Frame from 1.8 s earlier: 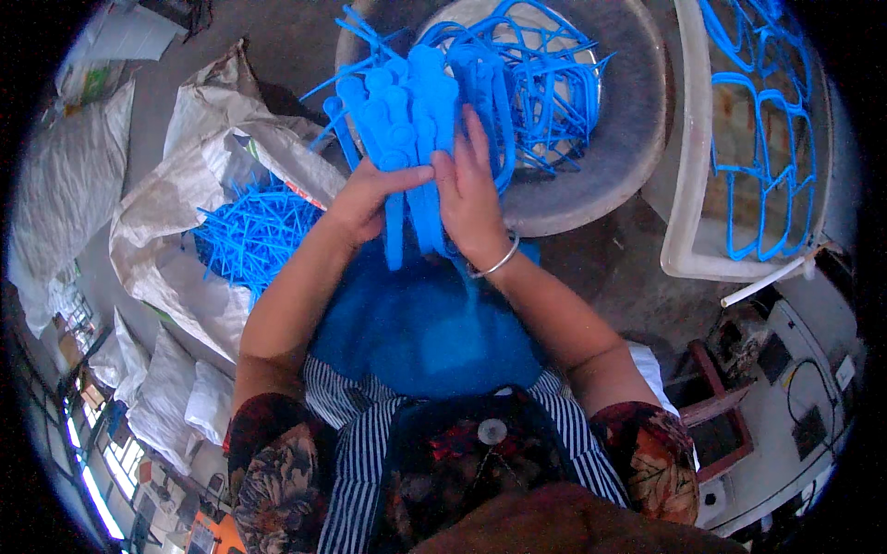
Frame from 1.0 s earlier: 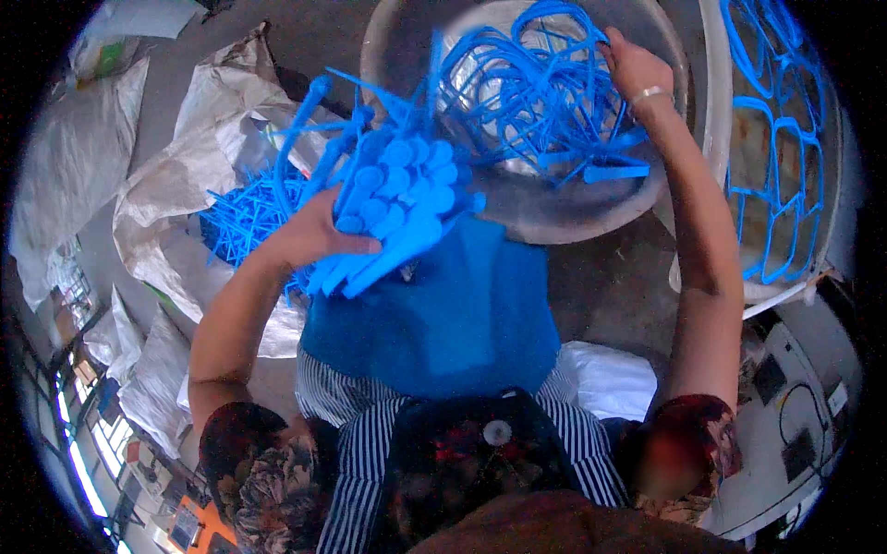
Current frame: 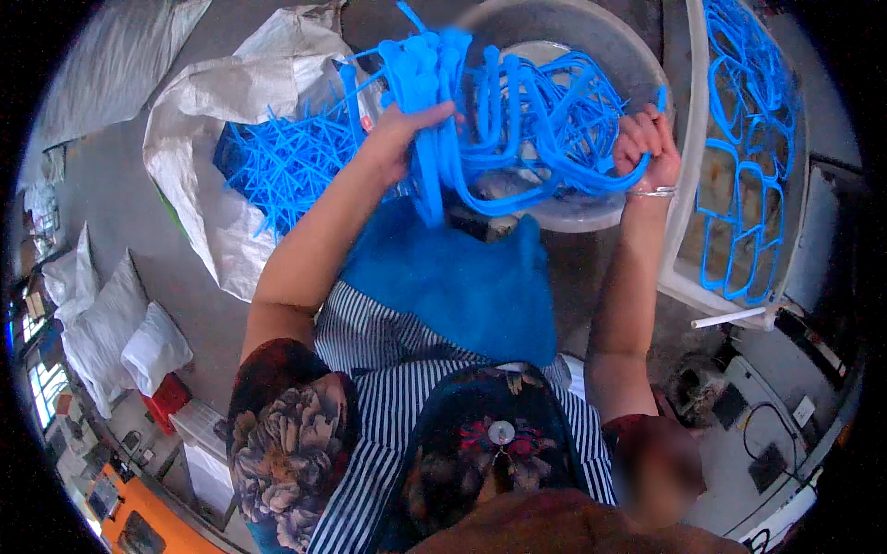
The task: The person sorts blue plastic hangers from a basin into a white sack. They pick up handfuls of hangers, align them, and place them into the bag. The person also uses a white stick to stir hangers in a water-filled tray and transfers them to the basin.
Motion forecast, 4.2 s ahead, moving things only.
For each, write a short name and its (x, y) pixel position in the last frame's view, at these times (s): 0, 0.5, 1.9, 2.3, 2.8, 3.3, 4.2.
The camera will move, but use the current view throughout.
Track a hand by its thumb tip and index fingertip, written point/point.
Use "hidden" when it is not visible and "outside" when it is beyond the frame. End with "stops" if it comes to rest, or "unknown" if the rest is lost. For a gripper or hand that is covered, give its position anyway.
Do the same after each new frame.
bundle of blue plastic hangers: (464, 125) (451, 127) (262, 219) (266, 271) (256, 296) (253, 281) (258, 292)
left hand: (448, 107)/(450, 103) (424, 109)/(431, 102) (283, 252)/(283, 200) (307, 353)/(289, 300) (294, 361)/(289, 316) (292, 323)/(268, 289) (301, 339)/(290, 299)
right hand: (663, 114)/(654, 119) (612, 113)/(593, 119) (312, 250)/(298, 221) (237, 199)/(208, 219) (246, 214)/(232, 225) (251, 215)/(294, 222) (283, 274)/(298, 254)

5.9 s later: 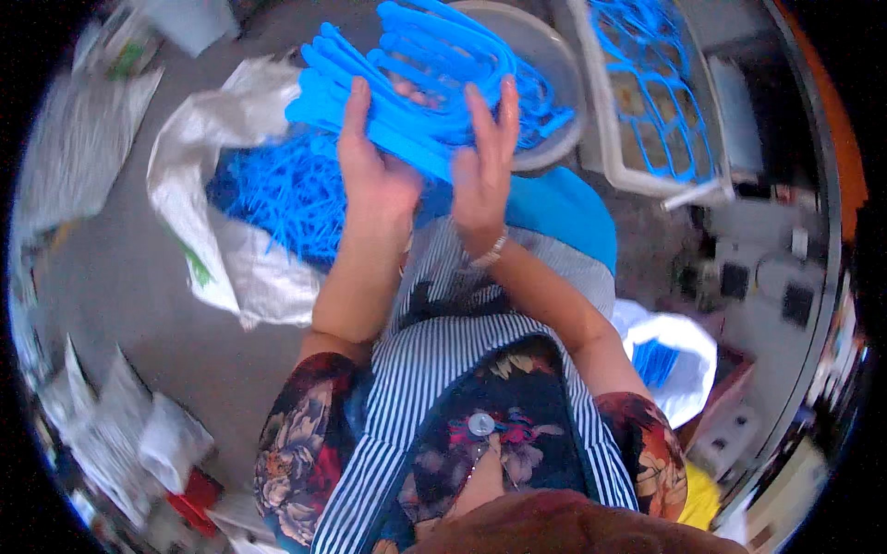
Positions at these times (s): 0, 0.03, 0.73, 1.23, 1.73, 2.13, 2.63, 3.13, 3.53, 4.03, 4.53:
bundle of blue plastic hangers: (409, 90) (433, 84) (630, 137) (736, 319) (712, 361) (714, 364) (697, 360) (668, 394) (680, 398) (660, 390) (609, 351)
left hand: (353, 88)/(388, 84) (373, 82)/(411, 80) (627, 119)/(600, 98) (728, 327)/(727, 306) (742, 381)/(730, 381) (741, 407)/(739, 399) (699, 392)/(706, 377) (671, 411)/(669, 392) (683, 413)/(689, 400) (713, 334)/(715, 306) (618, 332)/(605, 329)
right hand: (465, 148)/(477, 96) (477, 144)/(490, 95) (669, 205)/(633, 158) (679, 365)/(721, 368) (699, 389)/(743, 400) (709, 396)/(748, 410) (682, 399)/(703, 393) (686, 397)/(701, 396) (703, 400)/(718, 389) (687, 405)/(708, 399) (617, 367)/(618, 357)

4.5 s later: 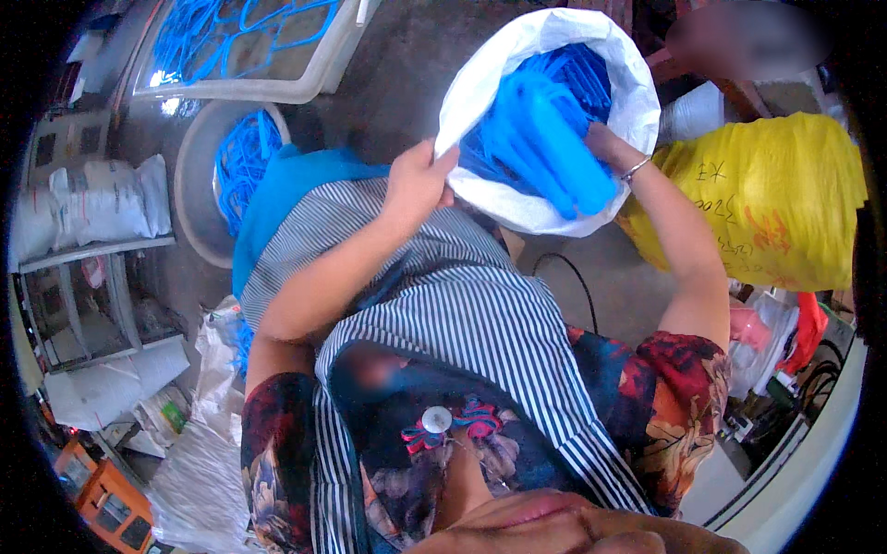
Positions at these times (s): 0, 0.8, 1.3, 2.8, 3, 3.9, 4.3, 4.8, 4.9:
white sack with rolled rim: (547, 122) (556, 139) (559, 143) (564, 140) (566, 140) (568, 137) (558, 133) (567, 134) (573, 129)
left hand: (458, 152)/(454, 163) (477, 203)/(471, 186) (469, 194)/(469, 172) (457, 187)/(457, 173) (460, 190)/(462, 176) (467, 191)/(464, 169) (462, 184)/(456, 154) (444, 156)/(424, 132) (467, 134)/(444, 93)
right hand: (567, 143)/(563, 130) (545, 125)/(550, 106) (542, 120)/(538, 115) (561, 71)/(557, 77) (563, 71)/(557, 74) (604, 99)/(600, 105) (540, 123)/(553, 120) (621, 81)/(623, 69) (628, 86)/(626, 74)

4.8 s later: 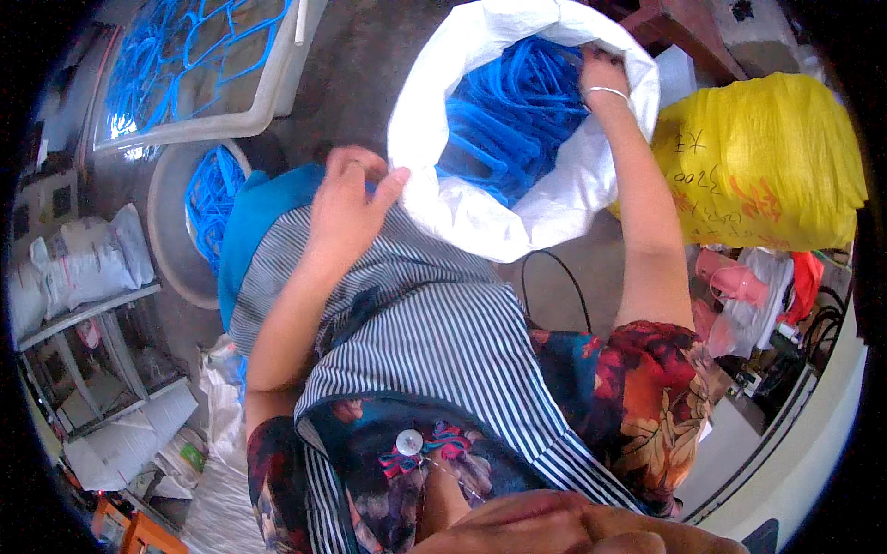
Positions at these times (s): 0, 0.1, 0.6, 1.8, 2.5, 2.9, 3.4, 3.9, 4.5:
bundle of blue plastic hangers: (510, 122) (510, 121) (510, 132) (515, 143) (504, 130) (493, 132) (498, 133) stops
left hand: (396, 172)/(373, 150) (414, 148)/(384, 110) (527, 112)/(531, 102) (508, 121)/(521, 117) (475, 75)/(462, 70) (466, 98)/(469, 93) (460, 103)/(460, 102) (467, 103)/(473, 88) (434, 138)/(434, 112)
right hand: (578, 58)/(578, 46) (586, 63)/(583, 50) (540, 90)/(534, 83) (539, 90)/(538, 86) (536, 85)/(540, 72) (521, 87)/(512, 78) (511, 89)/(510, 81) (521, 97)/(519, 91) (524, 107)/(534, 72)

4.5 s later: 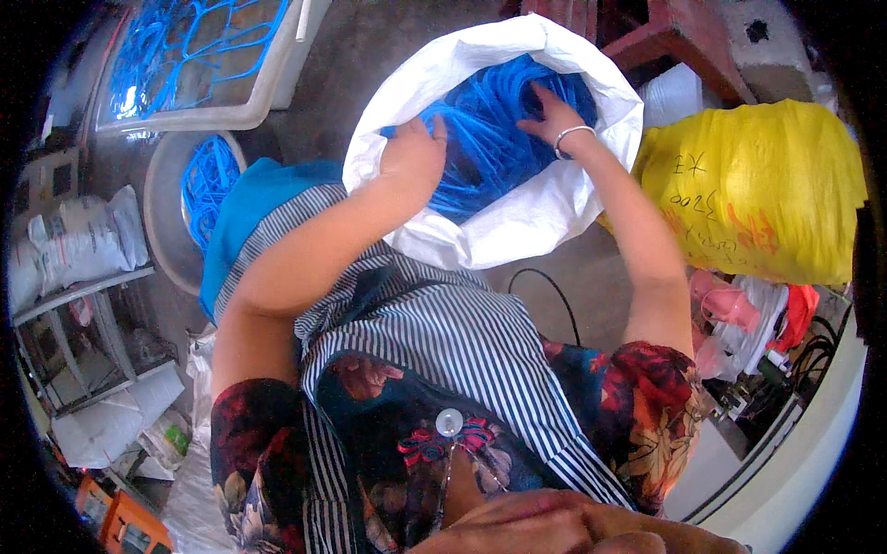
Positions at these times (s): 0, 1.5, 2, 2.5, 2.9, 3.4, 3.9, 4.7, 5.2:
bundle of blue plastic hangers: (492, 136) (510, 138) (519, 125) (546, 122) (542, 118) (531, 131) (543, 120) (562, 113) (568, 121)
white sack with rolled rim: (493, 141) (533, 136) (530, 130) (551, 129) (546, 128) (542, 128) (541, 131) (547, 132) (548, 135)
left hand: (425, 143)/(427, 117) (474, 82)/(461, 56) (450, 167)/(440, 145) (466, 164)/(458, 142) (461, 168)/(456, 145) (457, 170)/(451, 148) (464, 179)/(458, 152) (480, 187)/(466, 163) (491, 200)/(473, 169)
right hand: (518, 116)/(532, 81) (507, 113)/(520, 89) (512, 153)/(497, 143) (491, 175)/(481, 150) (484, 146)/(476, 151) (542, 95)/(544, 83) (490, 165)/(491, 147) (529, 141)/(529, 140) (485, 142)/(484, 140)

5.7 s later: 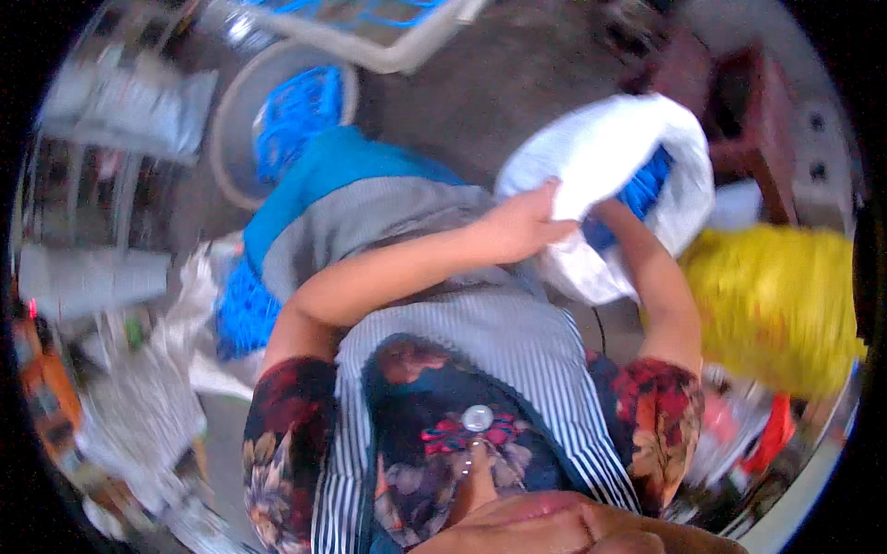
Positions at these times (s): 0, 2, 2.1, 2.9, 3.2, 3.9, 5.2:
white sack with rolled rim: (607, 194) (592, 182) stops
round gray basin: (286, 125) (307, 138) (310, 133) (261, 117) stops
left hand: (567, 226)/(559, 186) (313, 208)/(327, 208) (311, 204)/(322, 205) (252, 257)/(259, 255) (233, 330)/(232, 334) (156, 193)/(166, 195) outside
right hand: (561, 174)/(558, 171) (500, 22)/(523, 17) (512, 13)/(535, 15) (432, 47)/(458, 56) outside outside unknown

